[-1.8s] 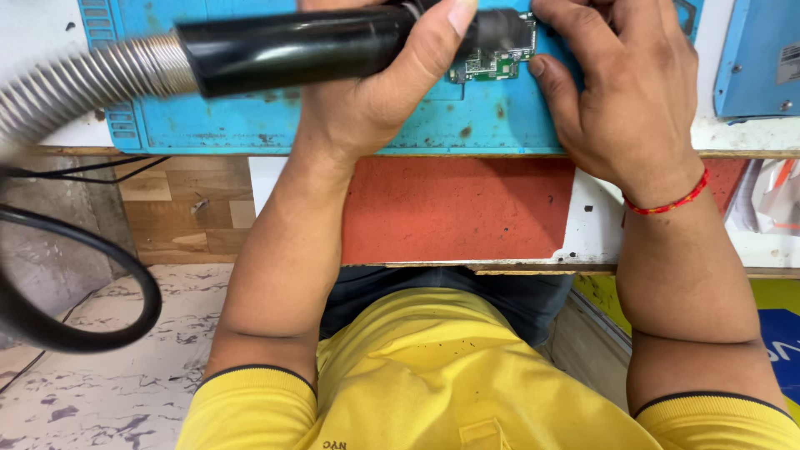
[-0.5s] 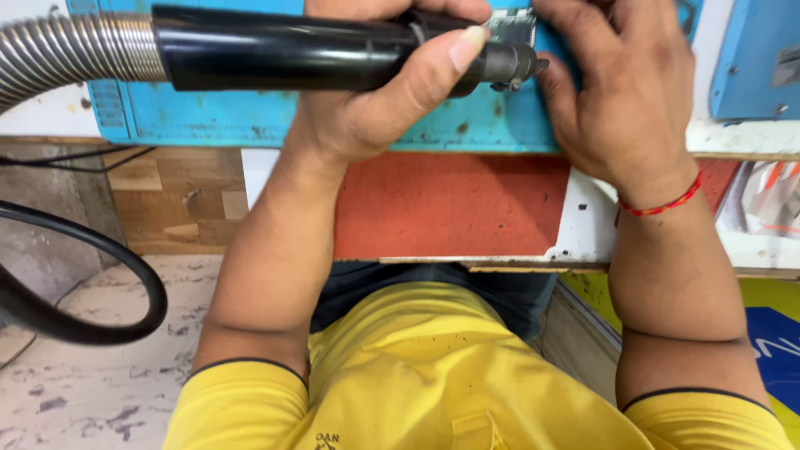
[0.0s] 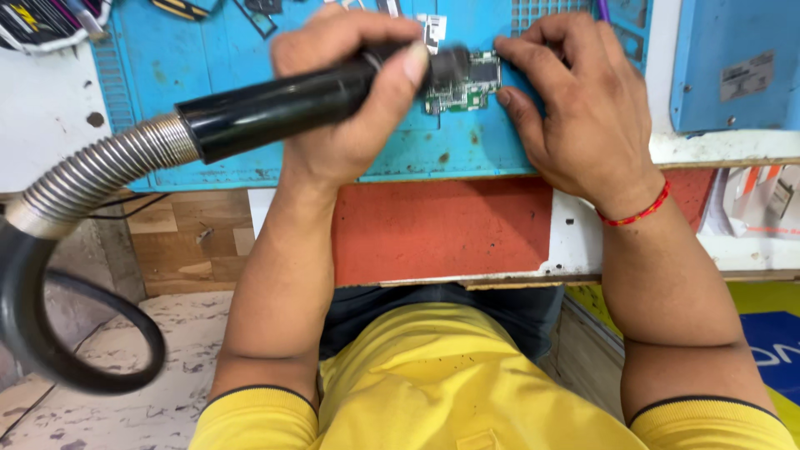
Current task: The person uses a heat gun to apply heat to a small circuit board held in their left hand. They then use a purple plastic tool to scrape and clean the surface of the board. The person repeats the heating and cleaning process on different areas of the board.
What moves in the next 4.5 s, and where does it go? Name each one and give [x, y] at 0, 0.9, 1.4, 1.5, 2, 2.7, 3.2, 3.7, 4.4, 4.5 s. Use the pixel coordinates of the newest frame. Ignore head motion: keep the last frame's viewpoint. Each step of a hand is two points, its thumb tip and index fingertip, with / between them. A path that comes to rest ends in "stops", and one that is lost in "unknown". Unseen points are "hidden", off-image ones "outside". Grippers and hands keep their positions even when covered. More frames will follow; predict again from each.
black hot air gun: [300, 104] [309, 99] [314, 111] [319, 110] [313, 110] [371, 140] [380, 216] outside outside outside
small green circuit board: [465, 82] [474, 78] [475, 75] [470, 79] [477, 71] [442, 116] [410, 158] stops
purple toothbrush: [602, 11] [602, 11] [602, 11] [602, 11] [602, 11] [602, 11] [602, 11] [602, 11] [578, 75] [591, 46]
left hand: [424, 65]/[424, 42] [433, 77]/[431, 50] [440, 87]/[439, 56] [442, 83]/[431, 53] [441, 89]/[436, 56] [481, 113]/[452, 41] [345, 231]/[358, 177] outside outside/[50, 107] [169, 123]/[190, 121]
right hand: [510, 101]/[508, 56] [511, 95]/[511, 49] [510, 98]/[511, 52] [514, 99]/[511, 52] [514, 96]/[512, 48] [486, 99]/[539, 16] [457, 139]/[443, 89] [508, 115]/[579, 37] [585, 117]/[601, 96] [613, 101]/[623, 88]

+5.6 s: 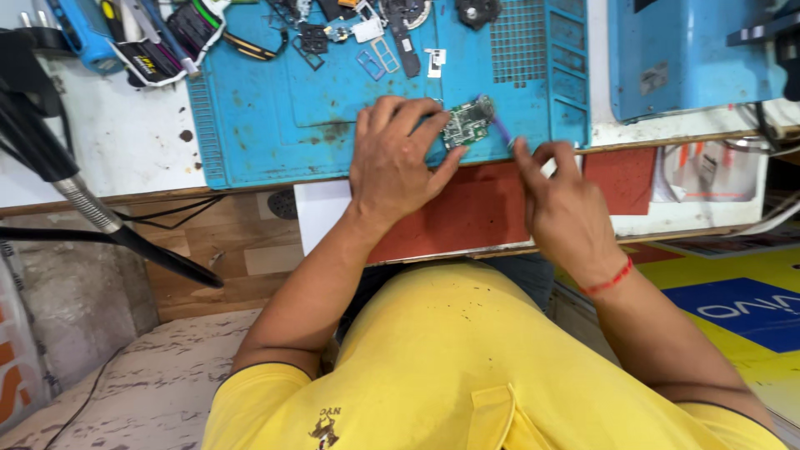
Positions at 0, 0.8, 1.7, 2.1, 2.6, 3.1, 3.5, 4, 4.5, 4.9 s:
small green circuit board: [465, 125] [470, 144] [466, 142] [471, 127] [481, 107] [466, 109] [476, 96] [468, 87] [480, 113] [488, 121]
purple toothbrush: [505, 134] [488, 186] [490, 163] [486, 154] [492, 147] [488, 90] [494, 113] [464, 134] [498, 142] [486, 150]
left hand: [461, 153]/[445, 119] [452, 181]/[455, 145] [442, 182]/[449, 152] [455, 179]/[446, 145] [444, 158]/[428, 117] [443, 163]/[422, 124] [461, 147]/[439, 104] [451, 151]/[433, 109] [461, 166]/[435, 124] [463, 171]/[437, 128]
right hand: [532, 181]/[514, 141] [506, 188]/[493, 154] [507, 181]/[490, 150] [516, 182]/[499, 152] [525, 196]/[506, 157] [511, 177]/[491, 127] [501, 168]/[484, 116] [501, 197]/[485, 157] [509, 198]/[489, 151] [503, 191]/[494, 152]

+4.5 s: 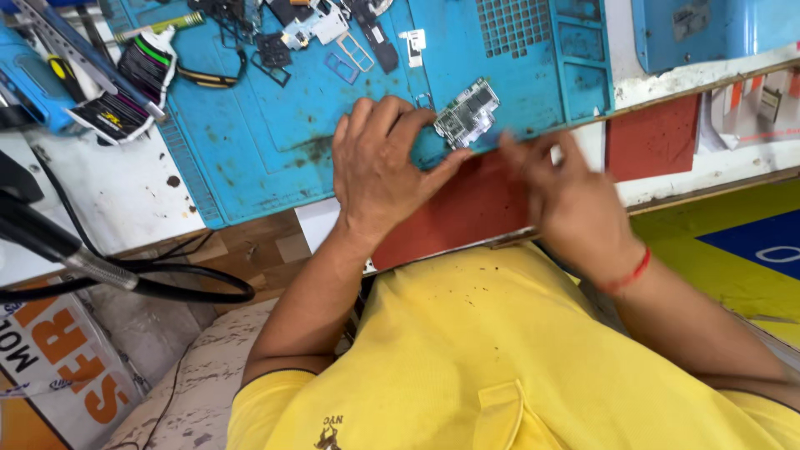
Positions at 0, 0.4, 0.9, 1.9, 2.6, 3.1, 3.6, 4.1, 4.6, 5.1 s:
small green circuit board: [466, 114] [470, 111] [471, 115] [461, 121] [463, 116] [466, 111] [467, 113] [468, 110] [462, 130] [467, 133]
purple toothbrush: [495, 139] [477, 140] [494, 128] [479, 141] [449, 128] [469, 145] [483, 146] [494, 129] [499, 130] [487, 124]
left hand: [466, 155]/[429, 117] [470, 161]/[432, 120] [467, 157]/[431, 124] [464, 159]/[431, 123] [459, 161]/[427, 104] [458, 159]/[430, 130] [460, 159]/[431, 127] [460, 156]/[427, 123] [453, 164]/[431, 136] [461, 169]/[441, 132]
right hand: [526, 178]/[495, 134] [519, 172]/[501, 133] [533, 156]/[496, 116] [536, 171]/[506, 129] [520, 179]/[478, 140] [538, 186]/[505, 147] [532, 178]/[497, 135] [535, 168]/[510, 130] [532, 192]/[511, 157] [534, 180]/[499, 139]

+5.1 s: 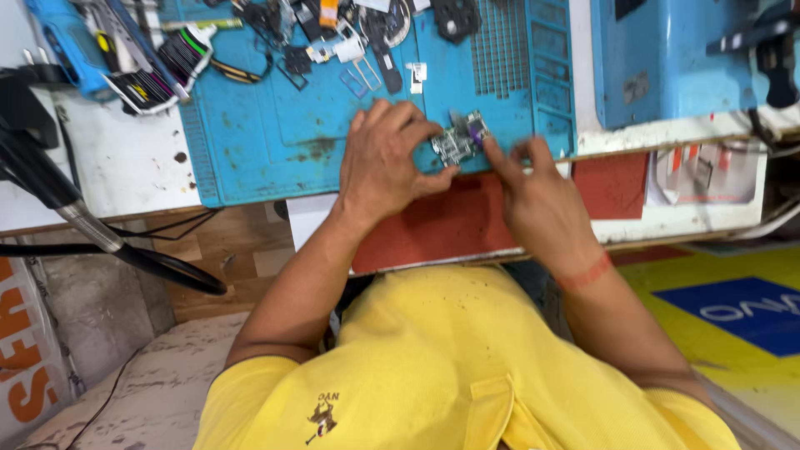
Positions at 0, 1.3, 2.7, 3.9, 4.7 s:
small green circuit board: [459, 140] [461, 123] [461, 135] [466, 125] [461, 123]
purple toothbrush: [478, 134] [463, 155] [491, 145] [477, 141] [495, 140]
right hand: [513, 189]/[487, 148] [503, 192]/[491, 150] [524, 190]/[499, 143] [523, 176]/[499, 134] [518, 184]/[504, 142]

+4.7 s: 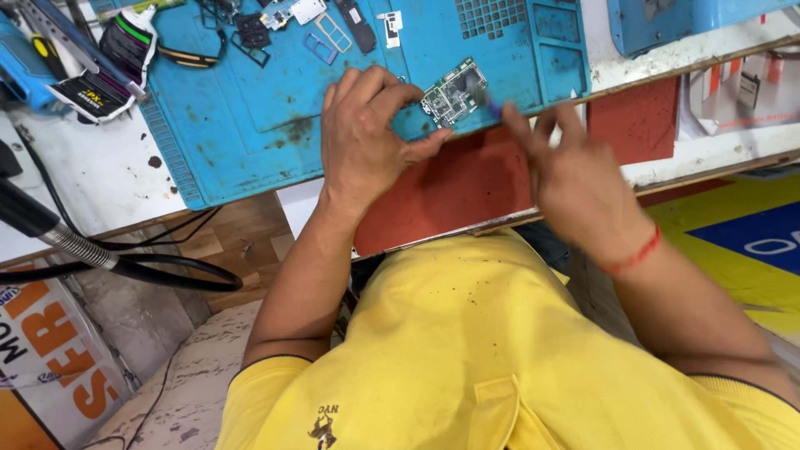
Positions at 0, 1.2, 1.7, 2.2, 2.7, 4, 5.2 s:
purple toothbrush: [494, 110] [483, 96] [450, 121] [463, 84] [477, 90] [459, 124] [454, 132]
left hand: [447, 143]/[420, 105] [437, 144]/[421, 86] [430, 151]/[421, 133] [437, 143]/[429, 124] [441, 144]/[423, 99] [445, 140]/[406, 108] [441, 144]/[407, 113]
right hand: [525, 157]/[504, 111] [516, 146]/[482, 92] [494, 156]/[471, 114] [498, 140]/[461, 106] [508, 136]/[477, 99] [499, 140]/[458, 99] [490, 163]/[465, 123]

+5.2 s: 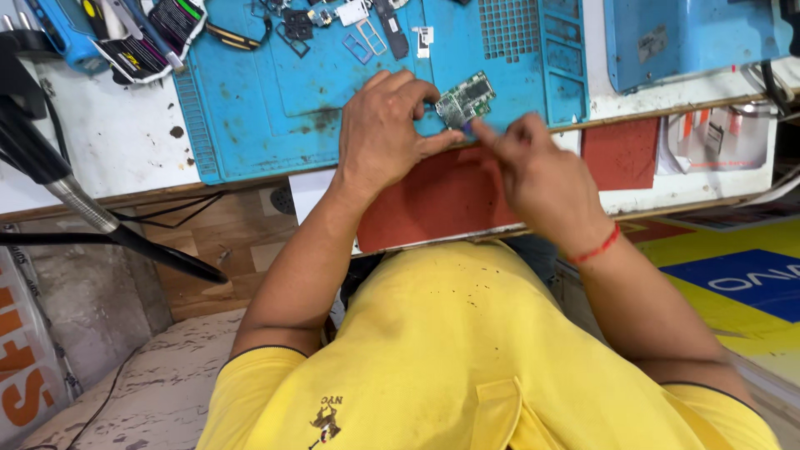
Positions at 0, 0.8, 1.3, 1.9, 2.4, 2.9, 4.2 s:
purple toothbrush: [469, 129] [487, 88] [482, 88] [482, 104] [482, 121] [484, 96] [460, 117]
left hand: [456, 138]/[430, 105] [455, 140]/[429, 105] [454, 139]/[433, 94] [454, 135]/[434, 98] [453, 132]/[429, 98] [451, 131]/[425, 100] [458, 133]/[437, 81]
right hand: [497, 160]/[480, 121] [505, 147]/[484, 110] [506, 132]/[479, 90] [499, 144]/[477, 109] [514, 155]/[486, 111] [514, 148]/[489, 112] [504, 155]/[473, 106]

